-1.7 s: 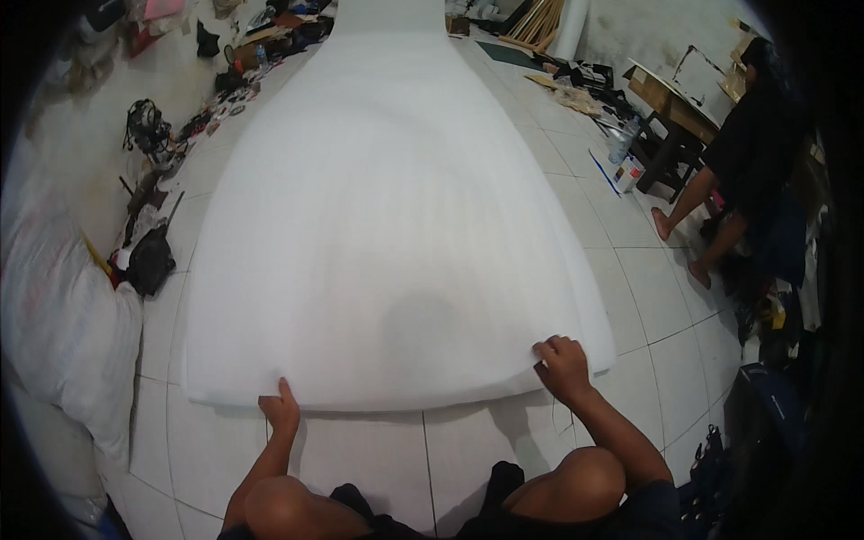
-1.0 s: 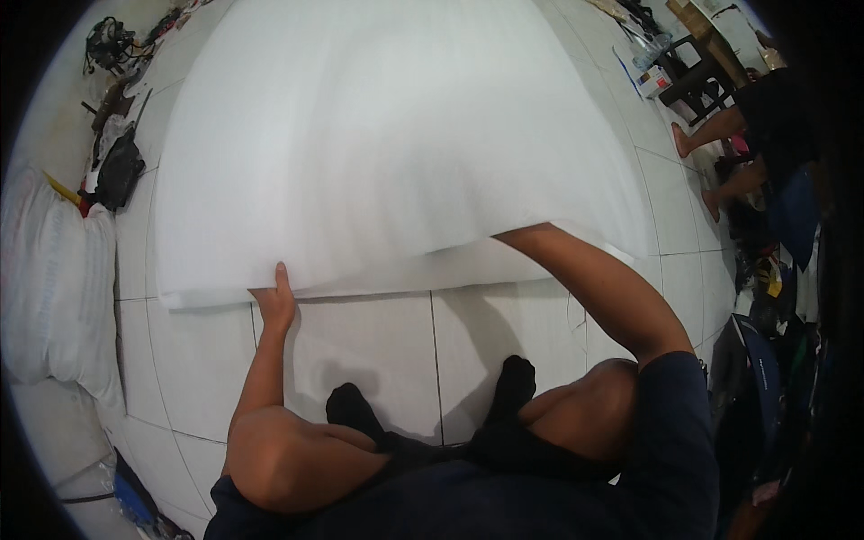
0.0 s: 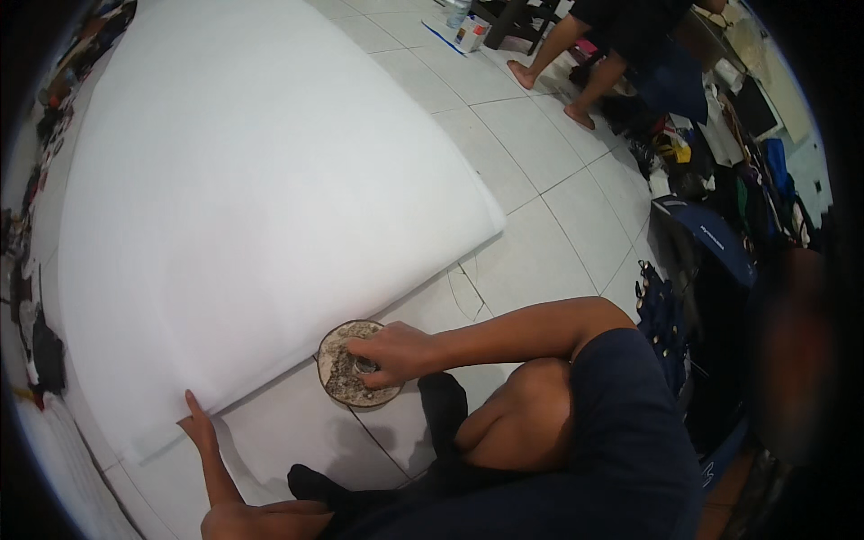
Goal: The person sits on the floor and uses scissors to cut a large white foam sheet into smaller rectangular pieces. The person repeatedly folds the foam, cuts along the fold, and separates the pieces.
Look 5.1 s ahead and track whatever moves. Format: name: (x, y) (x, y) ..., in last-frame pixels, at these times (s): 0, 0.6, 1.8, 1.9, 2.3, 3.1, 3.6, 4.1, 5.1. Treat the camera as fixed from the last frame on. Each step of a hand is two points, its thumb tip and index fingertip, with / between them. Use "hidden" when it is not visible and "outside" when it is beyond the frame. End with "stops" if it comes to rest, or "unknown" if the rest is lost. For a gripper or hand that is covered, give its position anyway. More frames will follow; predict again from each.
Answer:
white foam sheet: (257, 169) (264, 151) (190, 239) (182, 247) (183, 250) (189, 236) (260, 245) (202, 108) (202, 108)
round concrete-filled can weight: (359, 364) (363, 363) (363, 363) (363, 363) (363, 363) (363, 363) (363, 363) (366, 365) (291, 274)
left hand: (189, 392)/(183, 395) (184, 388)/(177, 389) (133, 437)/(125, 463) (134, 444)/(129, 470) (115, 416)/(111, 435) (127, 424)/(117, 434) (236, 414)/(201, 366) (236, 403)/(219, 373) (239, 402)/(216, 361)
right hand: (365, 379)/(364, 354) (476, 217)/(492, 216) (513, 199)/(511, 200) (508, 201)/(504, 204) (516, 196)/(518, 200) (489, 195)/(509, 210) (487, 196)/(517, 201) (390, 376)/(377, 350) (281, 321)/(299, 283)

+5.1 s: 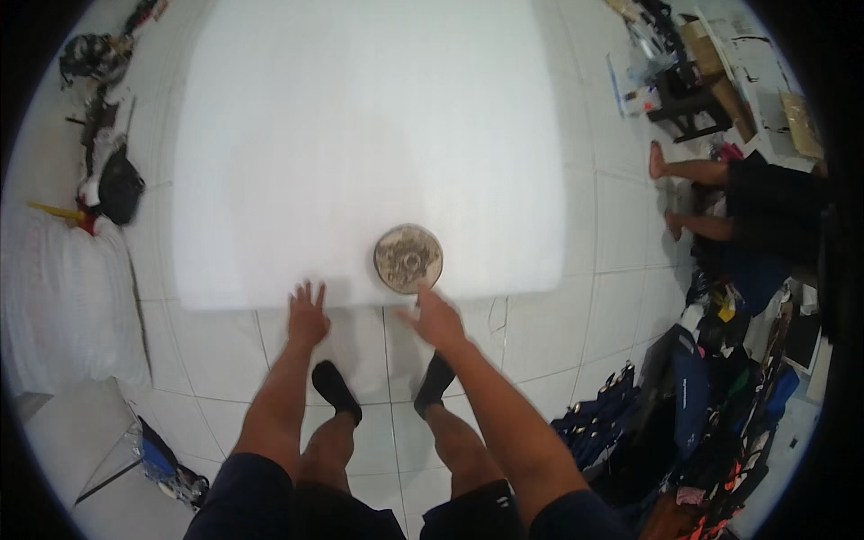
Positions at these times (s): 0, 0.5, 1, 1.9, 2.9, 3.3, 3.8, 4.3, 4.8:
white foam sheet: (367, 115) (367, 115) (367, 115) (367, 115) (367, 115) (367, 115) (367, 115) (367, 115) outside
left hand: (326, 317)/(322, 283) (359, 326)/(325, 298) (520, 331)/(484, 329) outside outside outside unknown
right hand: (399, 312)/(417, 286) (610, 481)/(609, 468) (674, 344)/(670, 344) (702, 85)/(699, 93) outside outside unknown

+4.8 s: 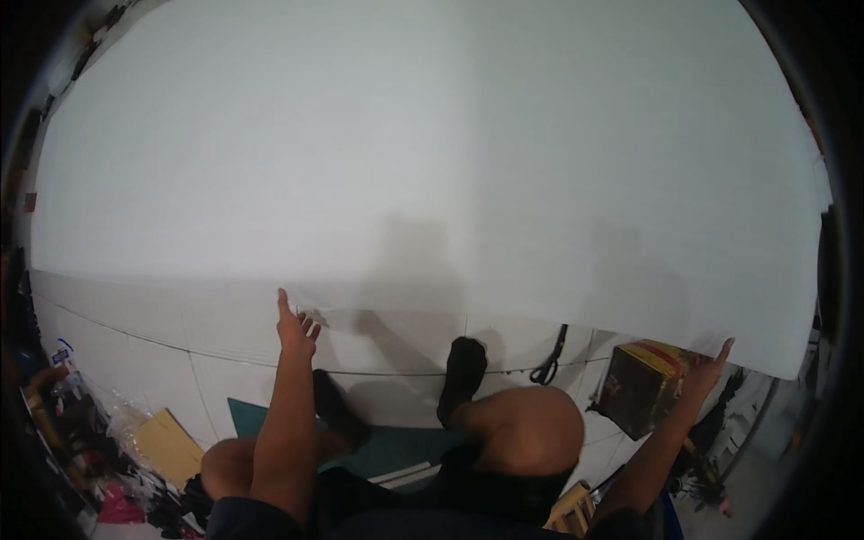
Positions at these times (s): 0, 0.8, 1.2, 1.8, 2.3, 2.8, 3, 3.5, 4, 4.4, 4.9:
white foam sheet: (270, 142) (290, 157) (305, 166) (263, 174) (265, 182) (256, 176) (252, 169) (214, 156) (253, 137) (344, 154) (344, 154)
left hand: (284, 291)/(294, 308) (299, 249)/(306, 250) (297, 248)/(300, 250) (300, 256)/(312, 258) (298, 258)/(308, 238) (295, 250)/(313, 251) (298, 250)/(315, 245) (305, 253)/(315, 265) (310, 252)/(287, 270) (443, 287)/(442, 243) (438, 293)/(450, 259)
right hand: (729, 342)/(720, 339) (665, 262)/(656, 258) (541, 244)/(536, 237) (468, 253)/(474, 241) (470, 262)/(476, 247) (533, 268)/(528, 273) (523, 272)/(520, 280) (514, 279)/(518, 282) (457, 283)/(450, 270) (463, 291)/(460, 276) (539, 375)/(548, 375)

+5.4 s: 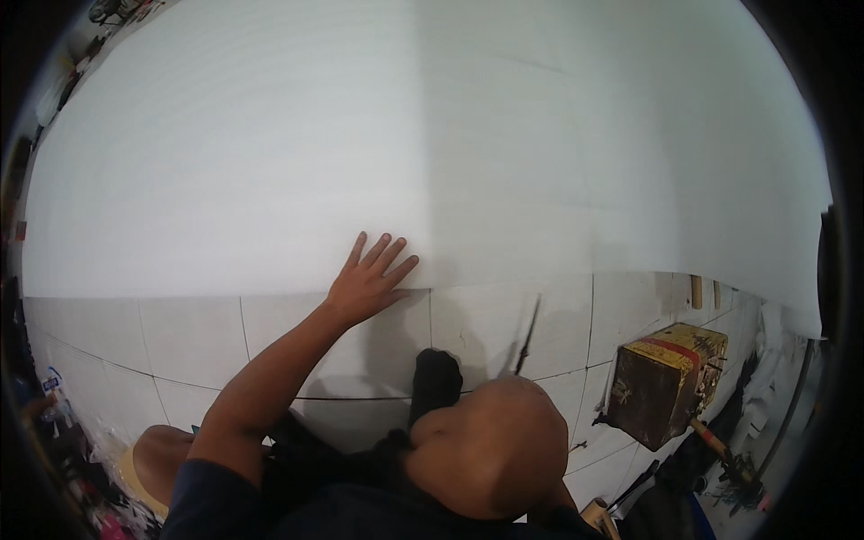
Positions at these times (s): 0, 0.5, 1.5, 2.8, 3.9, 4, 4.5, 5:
large black scissors: (525, 348) (452, 326) (432, 265) (429, 133) (417, 23) (431, 24) outside outside
left hand: (405, 295)/(410, 258) (416, 292)/(416, 260) (408, 292)/(412, 283) (443, 304)/(439, 253) (445, 276)/(428, 223) (436, 189)/(404, 141) (414, 125)/(382, 91) (412, 172)/(378, 137)
right hand: (512, 385)/(512, 387) (439, 366)/(441, 372) (420, 296)/(427, 314) (416, 159)/(423, 191) (402, 38)/(409, 63) (405, 38)/(411, 62) (402, 45)/(408, 67) (405, 48)/(410, 71)

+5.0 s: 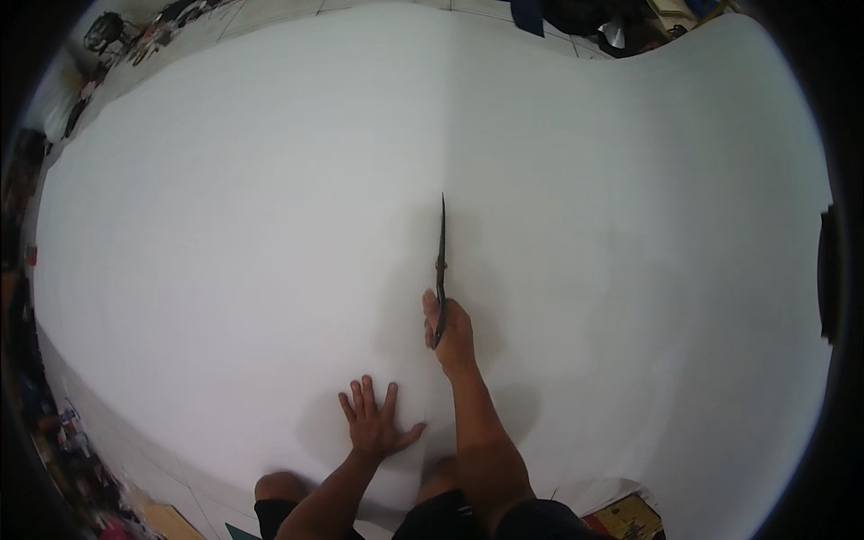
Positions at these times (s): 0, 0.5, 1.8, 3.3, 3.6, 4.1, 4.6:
white foam sheet on a roll: hidden hidden hidden (680, 315) (680, 315) (643, 331) (696, 284)
large black scissors: (440, 271) (486, 227) outside hidden outside outside outside
left hand: (421, 427)/(390, 387) (404, 388)/(371, 356) (391, 224)/(360, 191) (291, 338)/(275, 306) (154, 439)/(149, 434) outside outside
right hand: (427, 297)/(431, 321) (437, 219)/(441, 250) (436, 64)/(443, 92) (487, 533)/(494, 528) (473, 537)/(483, 531) (478, 472)/(472, 455) (678, 455)/(669, 444)

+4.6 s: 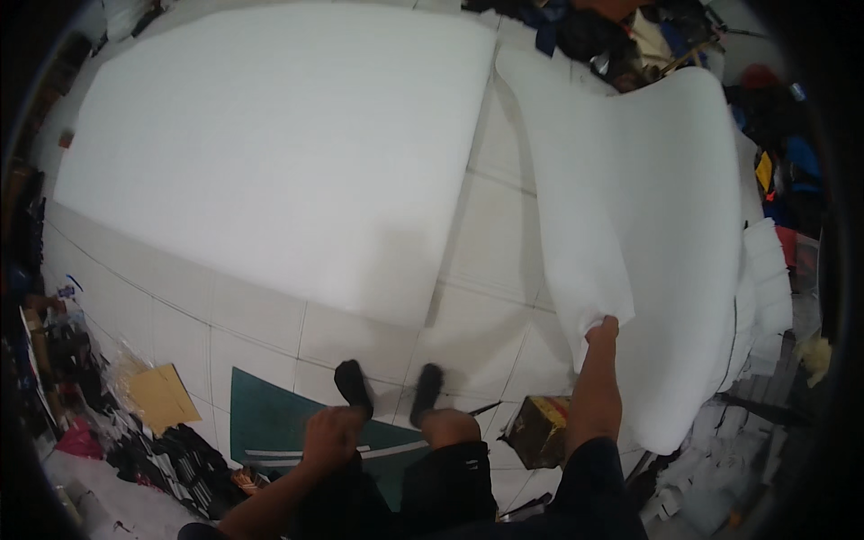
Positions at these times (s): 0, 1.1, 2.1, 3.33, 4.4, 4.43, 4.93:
white foam sheet on a roll: (628, 229) (641, 158) (249, 114) (112, 144) (52, 99) (54, 95) hidden
left hand: (357, 437)/(355, 418) (218, 332)/(239, 293) (108, 373)/(117, 383) (38, 270)/(39, 276) (41, 132)/(42, 134) (42, 127)/(43, 128) unknown
right hand: (606, 315)/(600, 313) (618, 216)/(605, 215) (135, 19)/(152, 17) (51, 98)/(57, 99) unknown

